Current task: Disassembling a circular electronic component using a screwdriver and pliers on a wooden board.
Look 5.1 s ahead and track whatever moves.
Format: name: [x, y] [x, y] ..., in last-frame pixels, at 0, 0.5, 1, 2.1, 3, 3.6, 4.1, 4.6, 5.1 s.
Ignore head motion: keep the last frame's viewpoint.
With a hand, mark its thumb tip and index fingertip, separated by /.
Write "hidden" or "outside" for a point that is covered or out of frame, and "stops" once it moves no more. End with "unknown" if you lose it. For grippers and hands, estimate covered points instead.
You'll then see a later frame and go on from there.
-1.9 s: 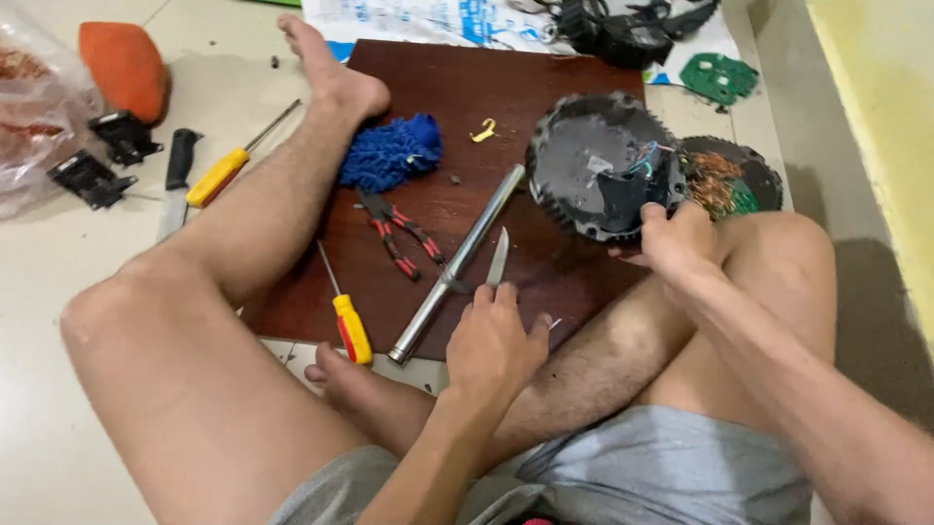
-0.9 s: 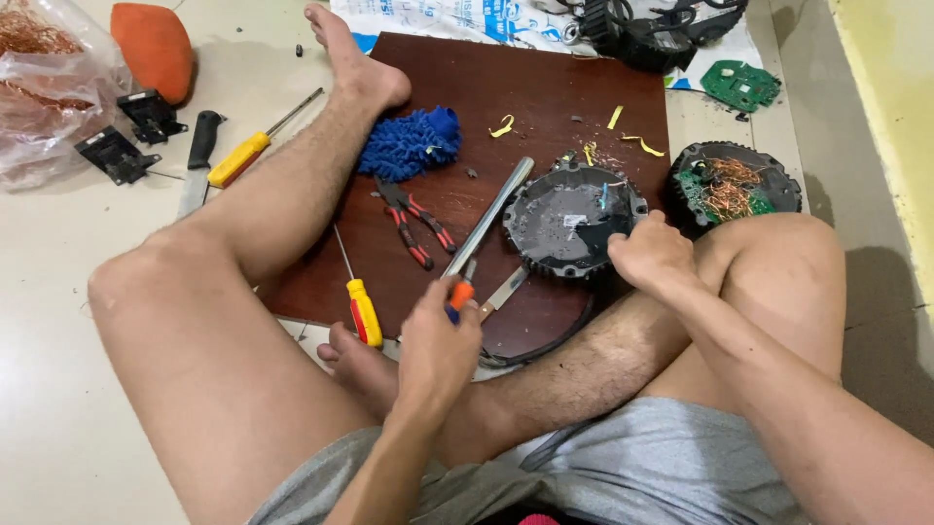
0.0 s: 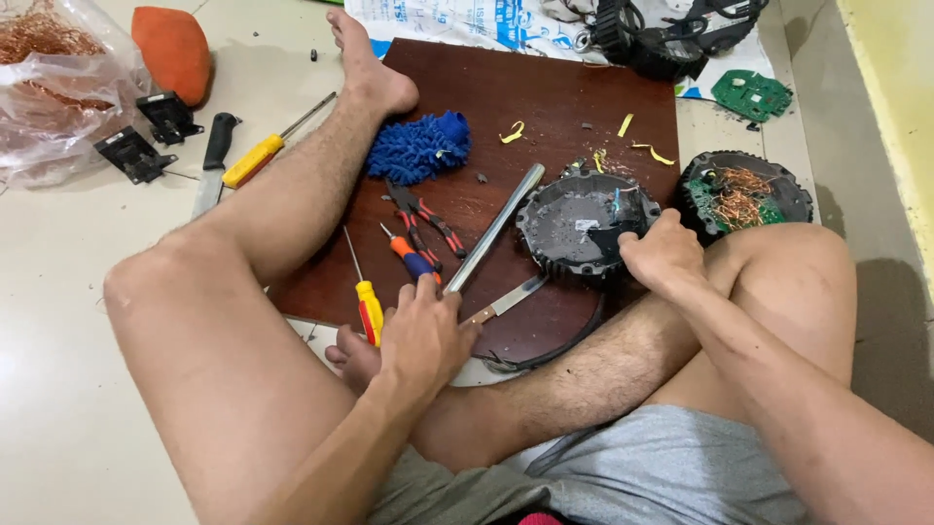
round black finned housing with grey potting and cable: [588, 223] [583, 209] [537, 208] [569, 219] [566, 224] [546, 230] [576, 220] [583, 230] [576, 229]
small knife with wooden handle: [502, 303] [461, 286] [363, 236] [380, 221] [369, 261] stops
long screwdriver with dark blue handle: hidden hidden hidden hidden [303, 184] [283, 202] [314, 230] [408, 249] [494, 318]
left hand: [480, 326]/[451, 312] [454, 308]/[431, 307] [384, 261]/[349, 262] [420, 259]/[407, 253] [341, 257]/[308, 254] [285, 231]/[258, 226] [257, 150]/[215, 59] [396, 263]/[406, 291] [485, 335]/[492, 319]
right hand: [633, 239]/[664, 227] [624, 198]/[663, 205] [634, 210]/[635, 219] [601, 206]/[622, 188] [605, 204]/[632, 196] [591, 229]/[613, 206] [625, 227]/[644, 213] [635, 233]/[657, 194] [628, 232]/[647, 200]

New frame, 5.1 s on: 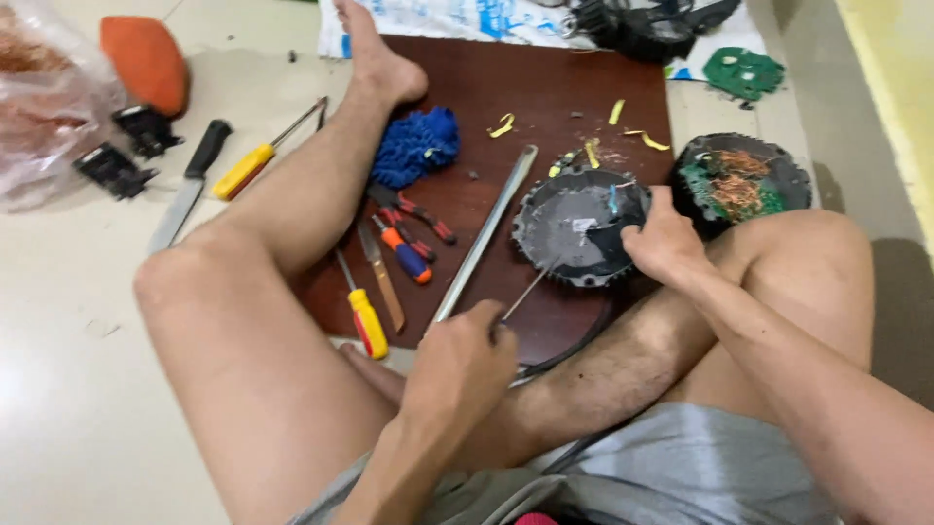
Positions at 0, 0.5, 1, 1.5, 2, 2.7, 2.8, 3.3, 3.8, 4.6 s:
round black finned housing with grey potting and cable: [581, 226] [578, 242] [582, 232] [576, 246] [566, 250] [572, 255] [571, 257] [568, 264] stops
long screwdriver with dark blue handle: [508, 314] [530, 290] [548, 281] [507, 280] [487, 267] [497, 273] [497, 274] [488, 272] [490, 254] [495, 260]
left hand: [499, 332]/[504, 317] [518, 314]/[519, 315] [544, 310]/[544, 306] [503, 298]/[509, 289] [469, 291]/[475, 295] [483, 295]/[493, 285] [482, 296]/[493, 294] [474, 291]/[484, 284] [465, 270]/[473, 262] [473, 279]/[484, 270]
right hand: [633, 226]/[650, 194] [620, 231]/[640, 197] [641, 231]/[650, 197] [625, 235]/[628, 197] [603, 240]/[636, 210] [612, 228]/[617, 213] [610, 230]/[613, 214] [606, 233]/[608, 216] [596, 236]/[597, 217] [597, 237]/[598, 222]

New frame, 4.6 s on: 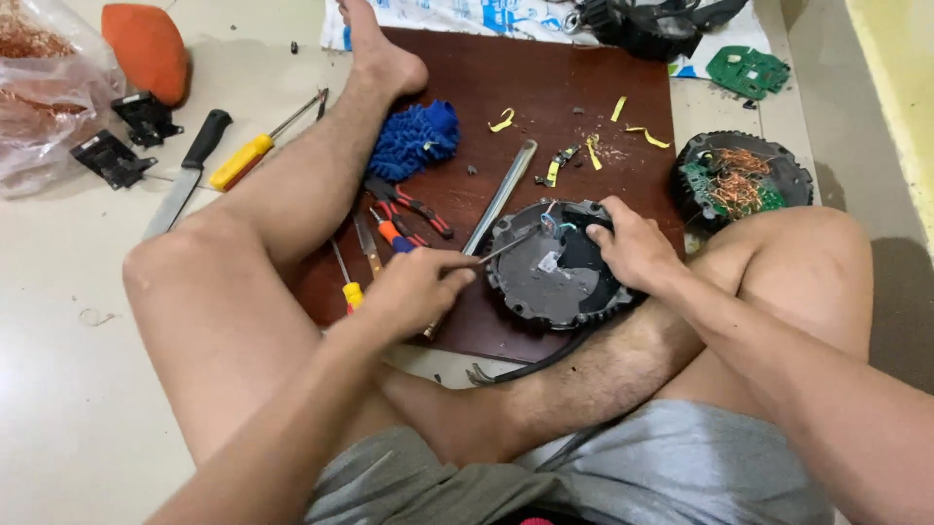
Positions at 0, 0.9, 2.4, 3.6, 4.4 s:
long screwdriver with dark blue handle: [487, 258] [513, 284] [526, 255] [513, 285] [488, 256]
flat grey potting fragment: hidden hidden hidden [578, 72] [633, 86]
left hand: [465, 277]/[477, 267] [505, 311]/[509, 306] [515, 290]/[516, 292] [504, 318]/[504, 312] [473, 276]/[480, 274]
right hand: [593, 233]/[595, 217] [612, 224]/[620, 208] [596, 230]/[613, 211] [601, 72]/[636, 71] [611, 237]/[610, 200]

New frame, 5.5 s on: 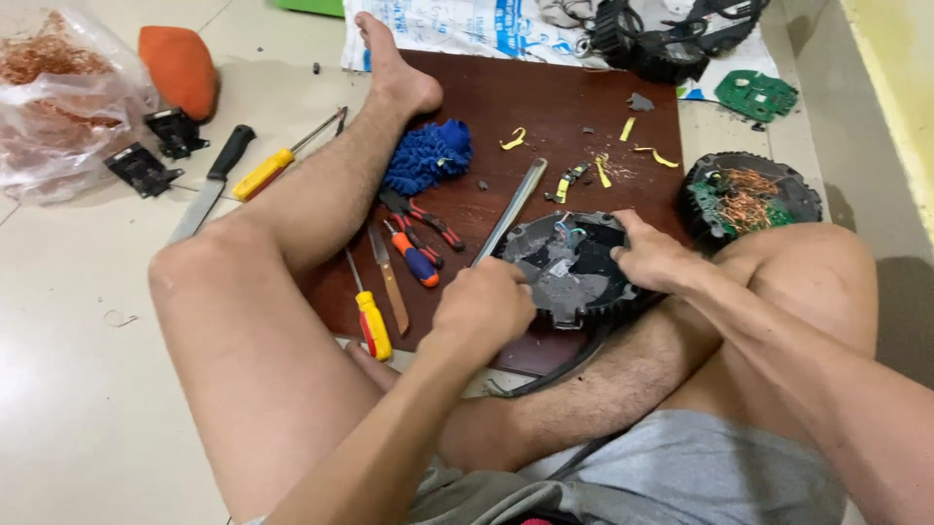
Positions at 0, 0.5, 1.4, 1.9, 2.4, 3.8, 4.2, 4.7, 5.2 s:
round black finned housing with grey potting and cable: [571, 270] [574, 266] [561, 260] [564, 252] [565, 251] [569, 246] [577, 249] [579, 250] [568, 254]
long screwdriver with dark blue handle: [522, 277] [550, 279] [566, 289] [577, 289] [570, 281] [566, 279] [574, 270] [569, 276] [575, 291]
left hand: [518, 287]/[527, 287] [544, 296]/[555, 305] [560, 329]/[560, 330] [574, 308]/[570, 302] [566, 319]/[561, 301] [564, 315]/[559, 303] [565, 282]/[574, 275] [564, 288]/[567, 296] [571, 318]/[570, 304]
right hand: [617, 251]/[615, 215] [623, 251]/[630, 217] [616, 229]/[624, 234] [622, 222]/[623, 226] [626, 226]/[630, 228] [628, 227]/[635, 230] [635, 227]/[645, 233] [637, 231]/[645, 236] [625, 228]/[632, 227]

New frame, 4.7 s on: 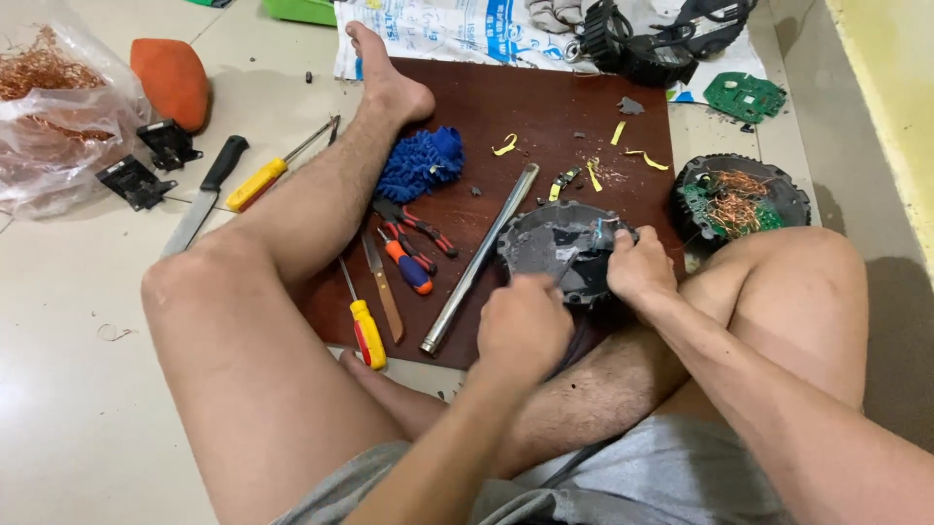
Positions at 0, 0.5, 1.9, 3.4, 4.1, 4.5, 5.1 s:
round black finned housing with grey potting and cable: [565, 255] [553, 260] [549, 258] [545, 258] [540, 250] [533, 254] [544, 254]
long screwdriver with dark blue handle: [556, 281] [562, 297] [579, 273] [571, 294] [554, 279] [498, 303] [517, 299]
left hand: [551, 293]/[555, 301] [558, 324]/[557, 309] [579, 292]/[578, 283] [565, 315]/[569, 304] [551, 284]/[559, 276] [482, 319]/[493, 308] [498, 311]/[512, 304]
right hand: [623, 234]/[631, 238] [610, 232]/[618, 230] [618, 225]/[614, 237] [614, 232]/[611, 257] [592, 258]/[594, 227] [578, 280]/[585, 265] [554, 286]/[583, 268]

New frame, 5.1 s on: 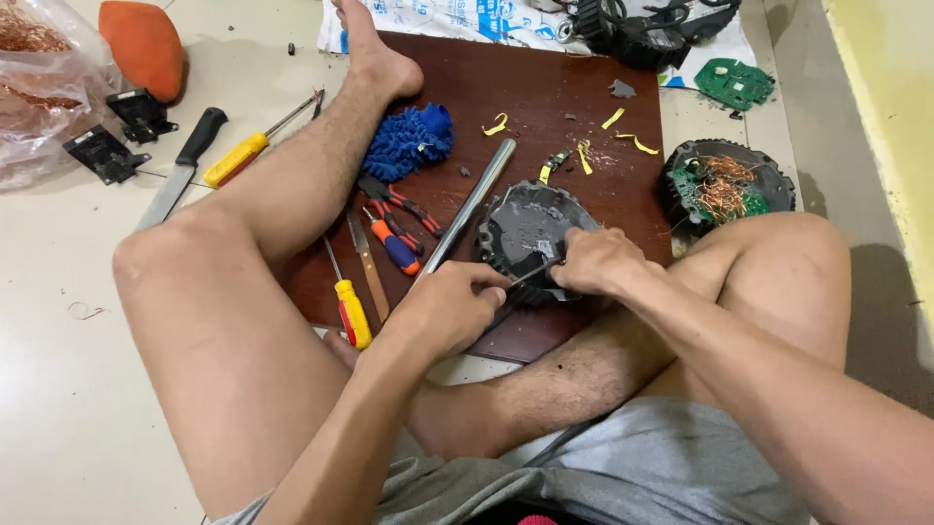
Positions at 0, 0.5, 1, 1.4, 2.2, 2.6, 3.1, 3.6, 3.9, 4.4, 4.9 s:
round black finned housing with grey potting and cable: [540, 241] [534, 242] [523, 243] [523, 245] [535, 254] [540, 249] [545, 248] [539, 255] [542, 258] [558, 255] [549, 258]
long screwdriver with dark blue handle: [512, 284] [502, 299] [479, 293] [481, 299] [480, 301] [491, 308] [509, 289] [523, 273] [513, 267] [525, 270] [536, 273]
larger grey potting fragment: hidden hidden [545, 239] [652, 185] [672, 248] stops
left hand: [493, 296]/[507, 289] [482, 314]/[495, 304] [463, 315]/[472, 301] [466, 323]/[476, 309] [465, 334]/[477, 335] [482, 347]/[476, 337] [495, 316]/[501, 310] [519, 297]/[520, 286] [506, 271]/[507, 269] [547, 234]/[542, 241] [530, 293]/[534, 285]
right hand: [548, 274]/[577, 256] [545, 266]/[573, 247] [535, 249]/[548, 234] [660, 155]/[688, 160] [592, 262]/[604, 230] [599, 261]/[612, 230] [589, 233]/[635, 242] [594, 227]/[596, 233] [600, 235]/[603, 238] [606, 250]/[613, 243] [569, 253]/[553, 231]

